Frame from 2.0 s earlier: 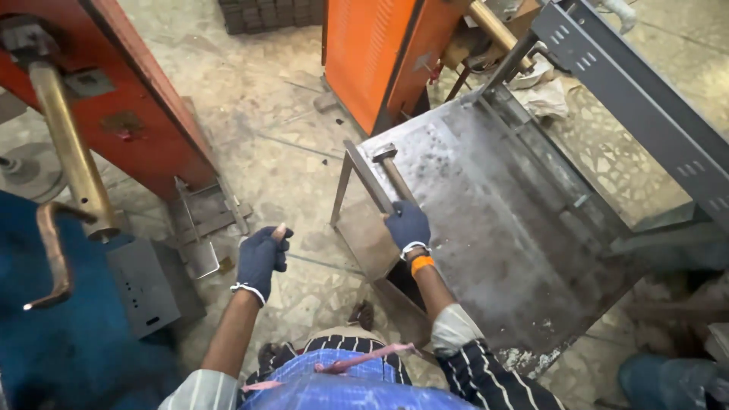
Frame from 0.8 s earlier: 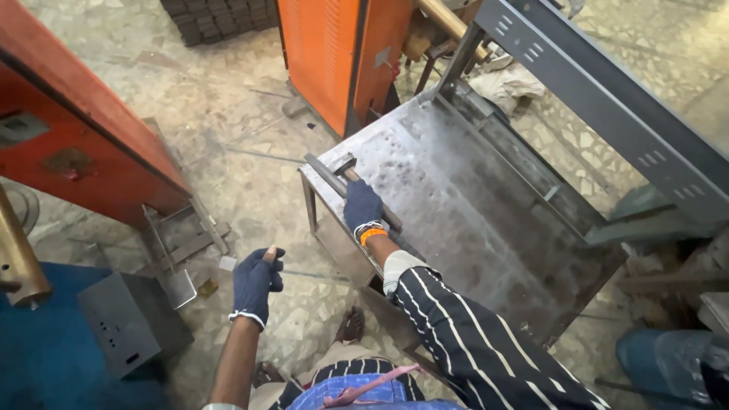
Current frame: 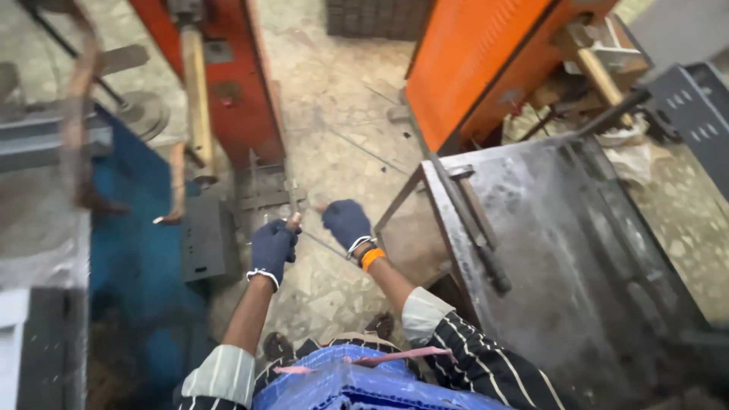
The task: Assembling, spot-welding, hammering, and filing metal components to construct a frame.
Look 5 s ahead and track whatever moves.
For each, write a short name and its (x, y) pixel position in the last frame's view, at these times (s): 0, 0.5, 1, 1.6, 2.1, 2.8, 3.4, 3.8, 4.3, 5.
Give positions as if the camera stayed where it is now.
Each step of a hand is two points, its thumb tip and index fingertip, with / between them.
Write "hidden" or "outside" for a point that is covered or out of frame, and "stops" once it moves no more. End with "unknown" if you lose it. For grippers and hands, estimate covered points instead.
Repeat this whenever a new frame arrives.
grey sheet-metal frame: (29, 347) outside outside (115, 350) (353, 286) (309, 331) (212, 327) (135, 315) (108, 317) (110, 309)
left hand: (296, 215)/(297, 233) (79, 329)/(71, 323) (90, 354)/(82, 354) (306, 272)/(297, 274) (353, 262)/(354, 251) (310, 315)/(315, 313) (254, 282)/(262, 283) (265, 273)/(270, 258) (170, 244)/(146, 194) (186, 195)/(190, 179)
right hand: (319, 204)/(328, 221) (204, 277)/(205, 281) (220, 297)/(224, 296) (309, 261)/(314, 254) (377, 233)/(361, 224) (313, 266)/(296, 261) (273, 223)/(261, 228) (228, 259)/(236, 186) (230, 263)/(237, 191) (234, 266)/(232, 192)

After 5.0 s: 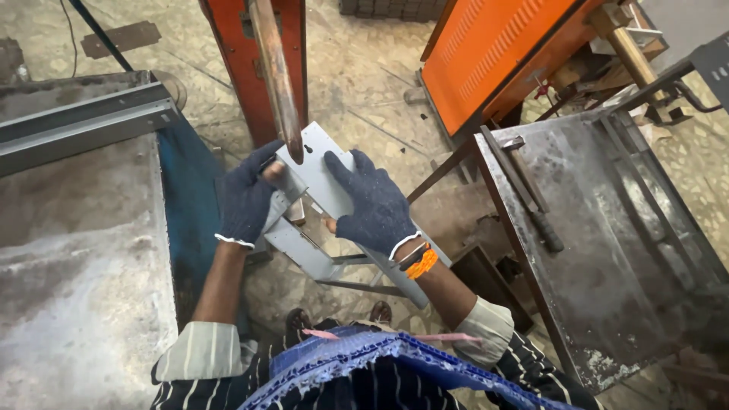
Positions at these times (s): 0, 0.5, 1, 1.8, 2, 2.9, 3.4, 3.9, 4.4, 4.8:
grey sheet-metal frame: (338, 228) (344, 227) (342, 230) (349, 229) (349, 228) (346, 224) (346, 229) (345, 226) (350, 227) (356, 232)
small flat metal strip: hidden (267, 162) hidden hidden hidden (265, 156) (269, 154) (269, 155) (278, 150) (267, 160)
left hand: (279, 159)/(278, 145) (300, 167)/(284, 145) (299, 166)/(283, 143) (292, 162)/(279, 142) (290, 161)/(280, 149) (291, 160)/(284, 149) (292, 161)/(289, 140) (291, 164)/(288, 140) (294, 160)/(292, 138) (283, 161)/(285, 152)
right hand: (327, 225)/(328, 155) (323, 219)/(330, 150) (323, 218)/(330, 150) (323, 219)/(329, 150) (315, 215)/(328, 149) (311, 203)/(324, 132) (311, 207)/(328, 134) (316, 206)/(326, 135) (321, 208)/(332, 137) (319, 212)/(326, 137)

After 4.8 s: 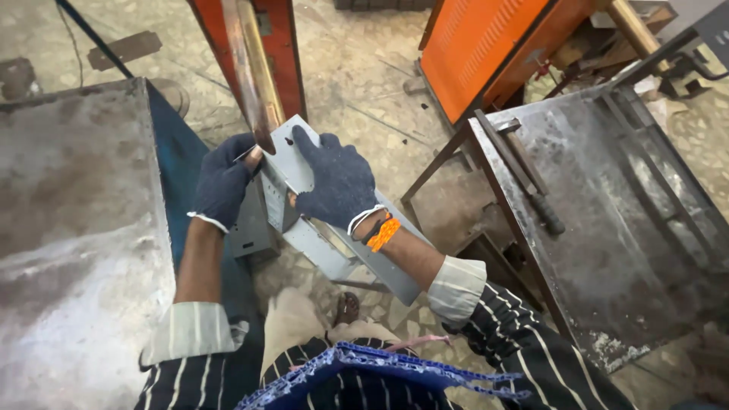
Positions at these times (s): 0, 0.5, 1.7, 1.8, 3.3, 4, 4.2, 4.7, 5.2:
small flat metal strip: (245, 154) (248, 160) (254, 168) (254, 168) (263, 170) hidden hidden hidden hidden
left hand: (261, 154)/(263, 146) (261, 156)/(255, 142) (271, 162)/(268, 151) (270, 161)/(270, 152) (304, 189)/(265, 146) (285, 176)/(265, 150) stops
right hand: (297, 204)/(298, 127) (299, 203)/(294, 133) (303, 209)/(298, 141) (303, 211)/(297, 142) (307, 214)/(299, 139) (296, 206)/(298, 139) (292, 207)/(293, 138) stops

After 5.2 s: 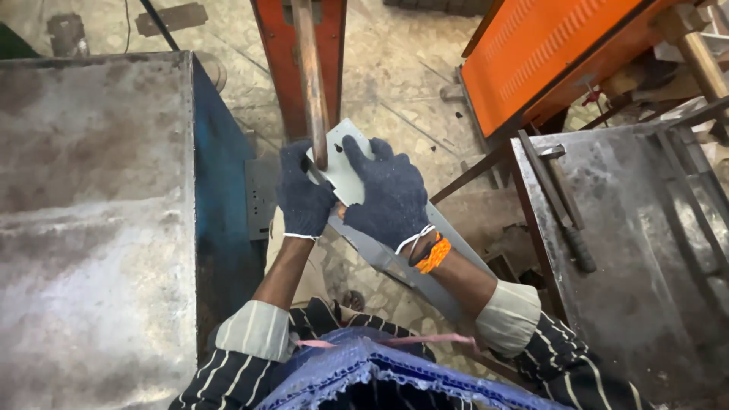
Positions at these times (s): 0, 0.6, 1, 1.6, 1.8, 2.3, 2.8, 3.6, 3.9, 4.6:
grey sheet-metal frame: (390, 228) (389, 222) (385, 211) (386, 211) (397, 212) (408, 197) (406, 193) (399, 210) (395, 227) (378, 238)
left hand: (332, 171)/(311, 150) (337, 164)/(306, 145) (329, 158)/(299, 135) (332, 161)/(301, 137) (341, 188)/(313, 138) (351, 189)/(312, 153) (352, 191)/(314, 161) (351, 188)/(314, 148) (351, 193)/(318, 149) (345, 197)/(329, 146)
right hand: (342, 210)/(345, 140) (338, 204)/(337, 134) (332, 196)/(331, 125) (337, 199)/(335, 127) (351, 200)/(343, 129) (367, 200)/(348, 139) (363, 201)/(346, 145) (358, 207)/(350, 147) (357, 216)/(354, 145) (345, 221)/(366, 150)

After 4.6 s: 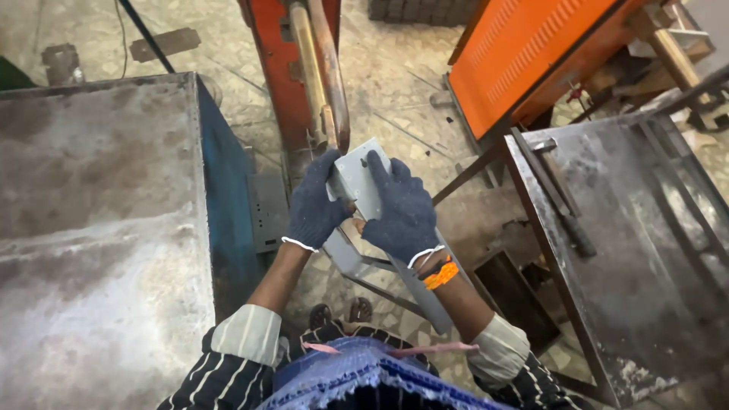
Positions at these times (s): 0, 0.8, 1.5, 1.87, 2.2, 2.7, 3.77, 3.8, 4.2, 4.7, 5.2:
grey sheet-metal frame: (390, 239) (407, 265) (460, 238) (457, 229) (443, 242) (365, 253) (361, 253) (359, 254) (339, 263) (336, 281) (347, 316)
small flat metal strip: hidden hidden hidden hidden (365, 192) (424, 183) (414, 202) (415, 209) (223, 190) (294, 218) (319, 228)
left hand: (354, 203)/(336, 155) (354, 237)/(334, 191) (338, 224)/(337, 234) (341, 215)/(344, 223) (361, 208)/(358, 214) (414, 205)/(408, 205) (392, 227)/(394, 213) (391, 229)/(394, 217) (225, 214)/(232, 214) (286, 234)/(293, 248) (317, 244)/(325, 254)
right hand: (358, 225)/(373, 155) (367, 251)/(390, 178) (470, 250)/(479, 161) (539, 245)/(565, 139) (550, 239)/(551, 147) (447, 248)/(442, 211) (382, 256)/(387, 250) (382, 257)/(385, 250) (382, 267)/(390, 255) (401, 254)/(403, 239) (418, 254)/(410, 229)

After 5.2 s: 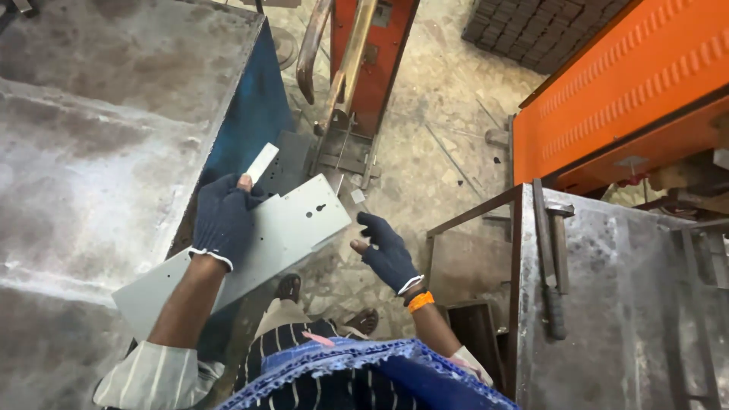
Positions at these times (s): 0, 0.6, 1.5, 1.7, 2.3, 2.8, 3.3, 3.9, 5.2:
grey sheet-metal frame: (245, 256) (246, 195) (250, 157) (246, 156) (246, 161) (259, 159) (261, 159) (262, 157) (251, 175)
small flat metal strip: (261, 164) (247, 107) (262, 72) (257, 70) (274, 136) (368, 142) (344, 117) (328, 93) hidden
left hand: (249, 176)/(257, 192) (233, 117)/(244, 135) (247, 79)/(253, 102) (242, 77)/(248, 102) (254, 136)/(259, 136) (275, 124)/(268, 86) (278, 126)/(276, 89) (276, 124)/(274, 91) (262, 122)/(260, 103)
right hand: (355, 242)/(362, 217) (291, 196)/(338, 138) (293, 149)/(340, 102) (289, 151)/(332, 98) (275, 154)/(302, 143) (360, 150)/(364, 141) (347, 124)/(345, 106) (337, 100)/(330, 90) (330, 122)/(328, 107)

